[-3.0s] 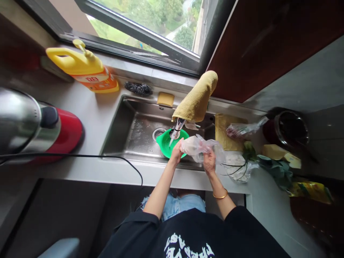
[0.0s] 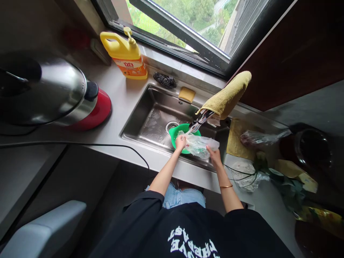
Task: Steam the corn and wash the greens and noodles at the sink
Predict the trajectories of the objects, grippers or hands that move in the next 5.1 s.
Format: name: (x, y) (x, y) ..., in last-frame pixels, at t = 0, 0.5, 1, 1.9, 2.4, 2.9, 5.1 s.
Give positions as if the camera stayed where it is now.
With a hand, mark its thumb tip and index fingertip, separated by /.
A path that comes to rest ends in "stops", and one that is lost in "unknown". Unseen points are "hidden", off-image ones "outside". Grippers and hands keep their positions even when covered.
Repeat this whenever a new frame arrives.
clear plastic bag: (200, 145) (195, 144) (205, 142) (206, 147) (210, 150) (215, 154) (126, 157)
left hand: (186, 137)/(187, 138) (186, 141)/(186, 140) (184, 138)/(186, 140) (192, 142)/(192, 141) (197, 149)/(194, 139) (215, 161)/(217, 148) (129, 154)/(127, 151)
right hand: (207, 145)/(208, 142) (198, 146)/(197, 141) (213, 143)/(211, 141) (219, 149)/(214, 148) unknown

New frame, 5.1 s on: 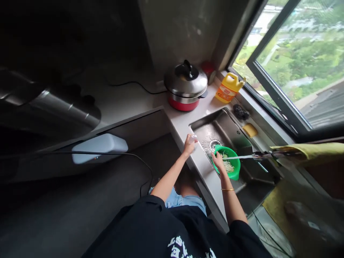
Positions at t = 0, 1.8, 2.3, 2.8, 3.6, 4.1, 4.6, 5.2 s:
white trash bin lid: (98, 146) (110, 156) (105, 146) stops
bunch of green onions: (267, 233) (267, 233) (267, 233) (267, 233) (267, 233) (267, 233) (267, 233) (271, 245)
left hand: (197, 139)/(196, 136) (95, 166)/(99, 170) (85, 158)/(82, 159) (94, 147)/(100, 143) (224, 158)/(229, 155) (245, 155)/(248, 155) (242, 152)/(242, 154) (239, 160)/(237, 159)

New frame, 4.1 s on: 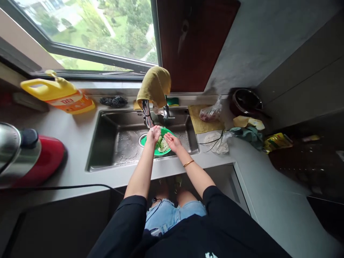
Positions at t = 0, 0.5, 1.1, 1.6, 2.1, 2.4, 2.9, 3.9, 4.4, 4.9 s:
bunch of green onions: (214, 142) (214, 142) (217, 143) (170, 132) (166, 139) (159, 137) (156, 138) (141, 144) (149, 145) (157, 140)
left hand: (155, 127)/(156, 125) (152, 127)/(154, 129) (159, 133)/(160, 133) (163, 130)/(166, 131) (145, 133)/(148, 134) (150, 132)/(152, 133) (142, 140)/(143, 142) (133, 147)/(132, 149) (123, 148)/(123, 147) (148, 131)/(151, 132)
right hand: (168, 136)/(167, 132) (147, 126)/(146, 129) (223, 130)/(225, 130) (169, 130)/(170, 135) (155, 136)/(157, 141) (155, 138)/(157, 140) (142, 140)/(144, 143) (136, 144)/(137, 144) (139, 134)/(141, 136) unknown

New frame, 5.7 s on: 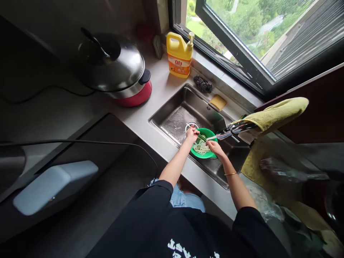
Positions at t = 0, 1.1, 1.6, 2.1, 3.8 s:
bunch of green onions: (203, 139) (205, 138) (223, 161) (211, 141) (206, 138)
left hand: (194, 127)/(194, 126) (200, 130)/(204, 129) (189, 126)/(184, 124) (209, 135)/(210, 139) (209, 126)/(209, 132)
right hand: (205, 140)/(206, 146) (201, 135)/(201, 135) (215, 142)/(215, 146) (210, 141)/(208, 145) unknown

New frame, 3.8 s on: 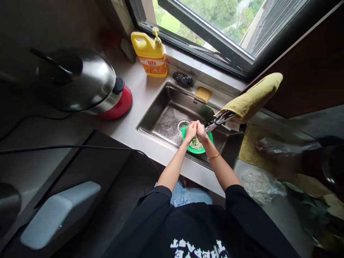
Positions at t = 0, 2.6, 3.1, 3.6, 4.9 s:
bunch of green onions: (197, 134) (196, 141) (195, 143) (195, 144) (202, 139)
left hand: (197, 121)/(199, 127) (195, 131)/(195, 130) (196, 131)/(198, 130) (196, 132)/(197, 129) (198, 129)/(200, 129)

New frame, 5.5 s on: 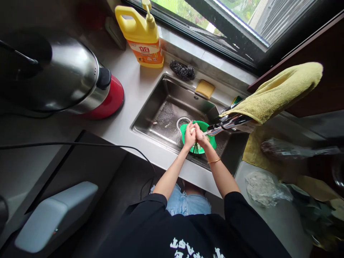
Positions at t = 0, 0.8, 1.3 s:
left hand: (194, 129)/(194, 122) (200, 133)/(202, 128) (198, 136)/(198, 125)
right hand: (194, 124)/(191, 128) (198, 128)/(199, 133) (197, 124)/(194, 133)

